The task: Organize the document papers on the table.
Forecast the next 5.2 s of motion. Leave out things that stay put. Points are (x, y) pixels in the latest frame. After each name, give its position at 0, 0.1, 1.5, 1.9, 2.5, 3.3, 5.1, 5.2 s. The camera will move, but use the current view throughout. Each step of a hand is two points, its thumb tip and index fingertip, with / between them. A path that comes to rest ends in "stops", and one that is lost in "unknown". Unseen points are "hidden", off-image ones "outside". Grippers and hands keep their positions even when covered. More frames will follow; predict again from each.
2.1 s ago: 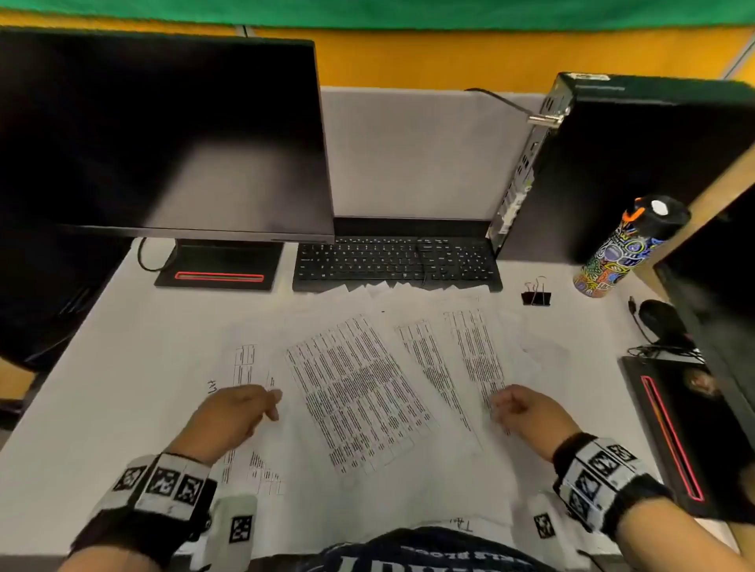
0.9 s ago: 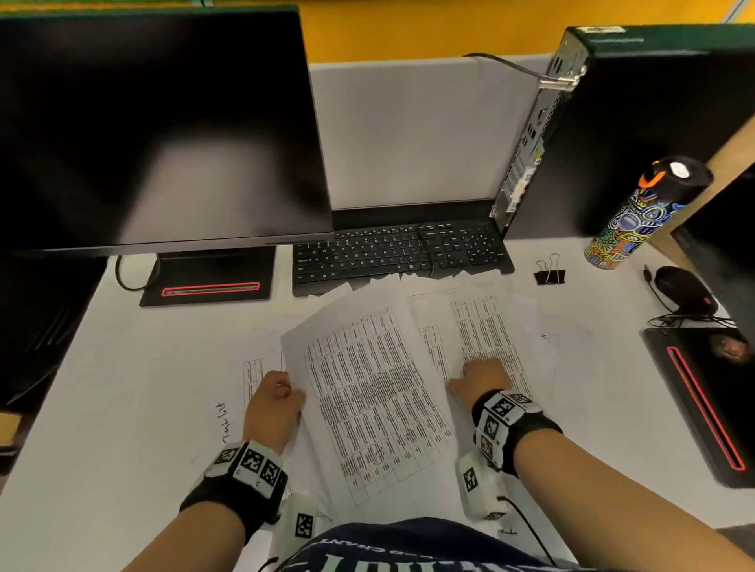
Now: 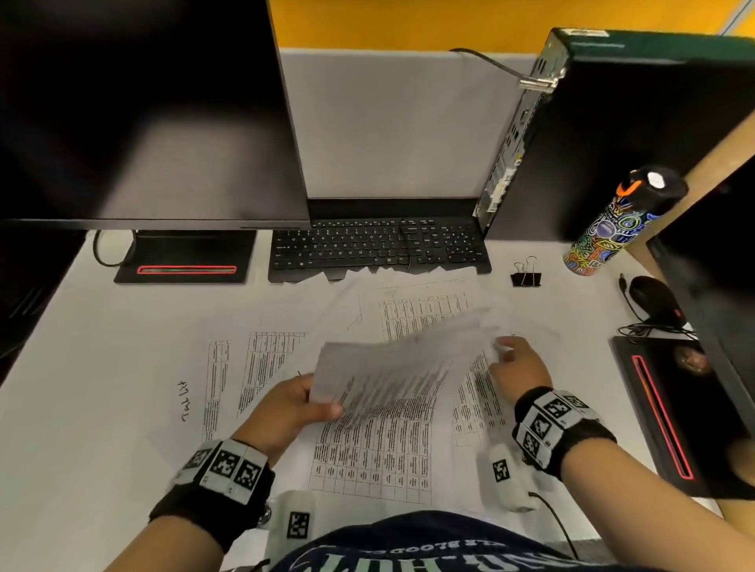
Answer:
unlabelled stack of printed sheets: (395, 395) (395, 410) (396, 404) (396, 365) (394, 304) (398, 285) hidden hidden
left hand: (352, 415)/(353, 379) (355, 425)/(357, 404) (340, 430)/(351, 404) (318, 329)/(323, 305) (316, 278)/(304, 257) (320, 298)/(311, 270) unknown
right hand: (496, 368)/(494, 344) (488, 374)/(497, 350) (504, 355)/(505, 358) (514, 293)/(503, 286) (470, 298)/(458, 269) (465, 301)/(468, 267) unknown

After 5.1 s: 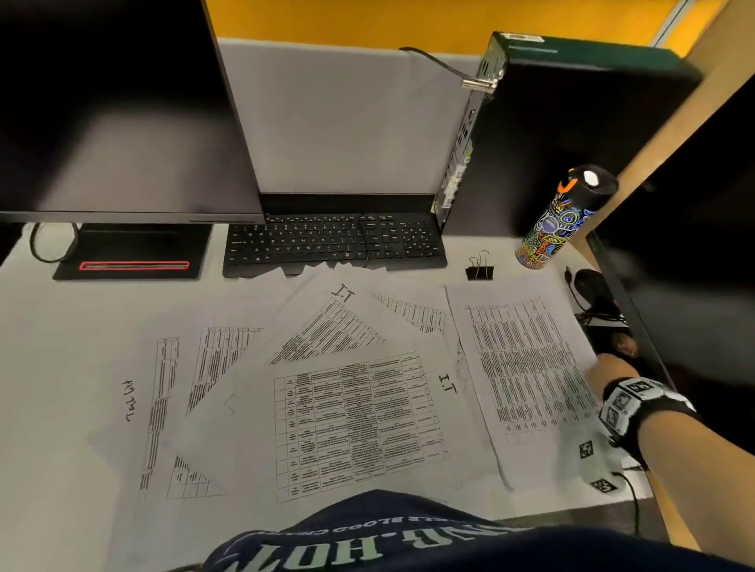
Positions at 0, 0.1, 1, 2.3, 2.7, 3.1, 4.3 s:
paper stack marked I.T: (356, 413) (356, 413) hidden (306, 379) (300, 423) (298, 434) (323, 261)

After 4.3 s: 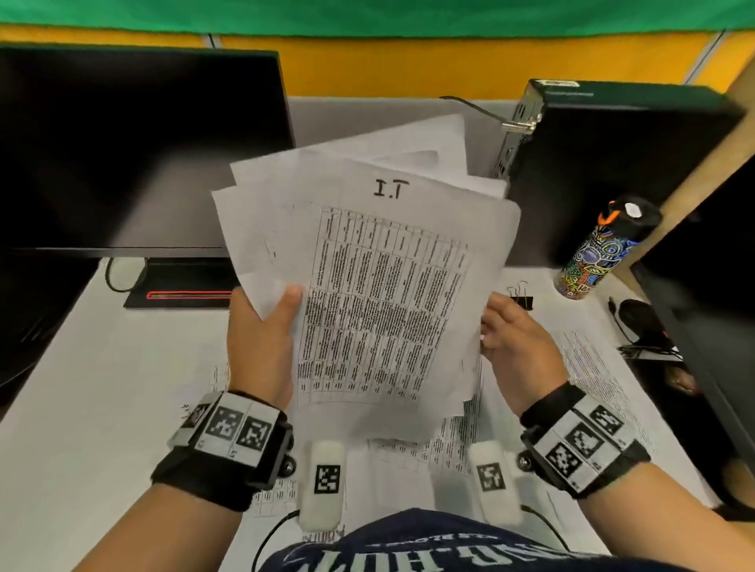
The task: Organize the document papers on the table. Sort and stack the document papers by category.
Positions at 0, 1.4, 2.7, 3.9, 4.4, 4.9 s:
paper stack marked I.T: (377, 295) (382, 306) (390, 323) (400, 335) hidden hidden
left hand: (298, 282)/(275, 265) (305, 299)/(311, 282) (321, 314)/(325, 300) (334, 333)/(342, 330) unknown
right hand: (483, 339)/(465, 298) (446, 310)/(448, 280) (463, 355)/(451, 339) (471, 352)/(460, 346) unknown

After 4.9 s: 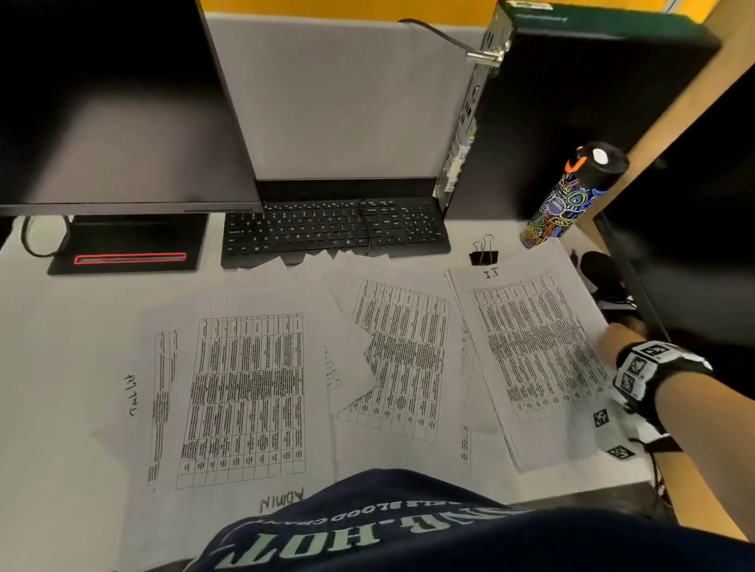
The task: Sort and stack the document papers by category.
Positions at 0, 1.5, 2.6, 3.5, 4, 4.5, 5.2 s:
paper stack marked ADMIN: (245, 395) (245, 395) (258, 362) (266, 344) (291, 341) (272, 392) (264, 375)

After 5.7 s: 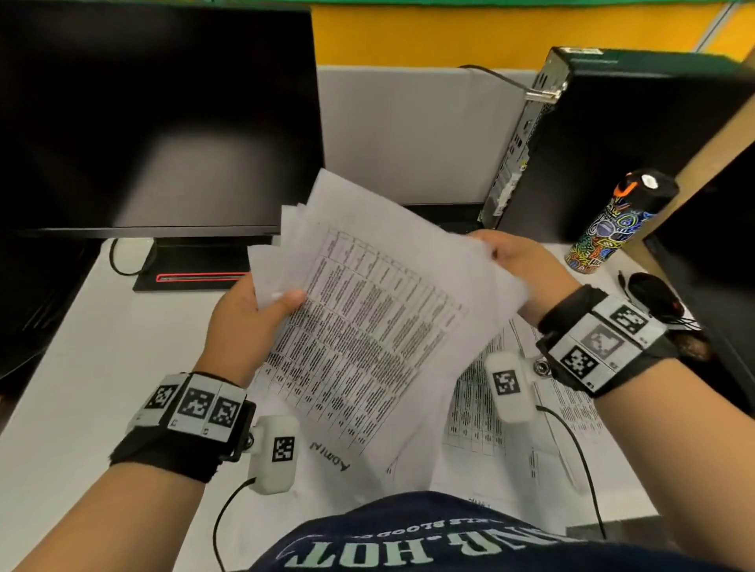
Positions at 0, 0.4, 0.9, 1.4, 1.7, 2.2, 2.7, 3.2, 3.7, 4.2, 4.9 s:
paper stack marked ADMIN: (366, 330) (380, 242) (401, 277) (397, 263) (405, 278) (399, 261) (407, 304) (436, 296) (437, 271) (434, 304) (430, 330)
left hand: (300, 286)/(295, 266) (281, 229)/(243, 189) (335, 258)/(299, 207) (334, 261)/(329, 236) (339, 284)/(320, 256) (340, 279)/(332, 252) (349, 298)/(346, 271) (377, 302)/(360, 275) (370, 258)/(361, 229) (371, 275)/(378, 253) (374, 303)/(374, 279)
right hand: (450, 262)/(450, 259) (459, 247)/(463, 217) (461, 281)/(486, 238) (454, 279)/(463, 248) (461, 288)/(487, 260) (463, 286)/(465, 259) (482, 318)/(470, 304) (494, 320)/(496, 291) (514, 254)/(523, 226) (510, 280)/(500, 276) (515, 354)/(502, 340)

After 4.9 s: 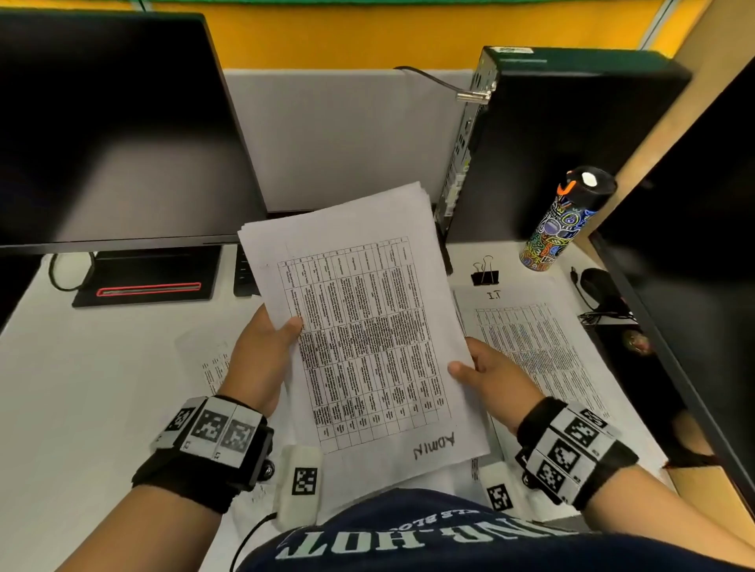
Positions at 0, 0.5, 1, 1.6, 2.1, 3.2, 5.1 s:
paper stack marked ADMIN: (360, 340) (358, 318) (374, 320) (366, 334) (379, 334) hidden (543, 364)
left hand: (299, 315)/(302, 290) (272, 256)/(235, 180) (293, 265)/(308, 233) (289, 262)/(266, 211) (320, 336)/(327, 317) unknown
right hand: (447, 360)/(435, 347) (445, 355)/(433, 345) (447, 288)/(481, 230) (455, 240)/(436, 220) (475, 241)/(486, 201) unknown

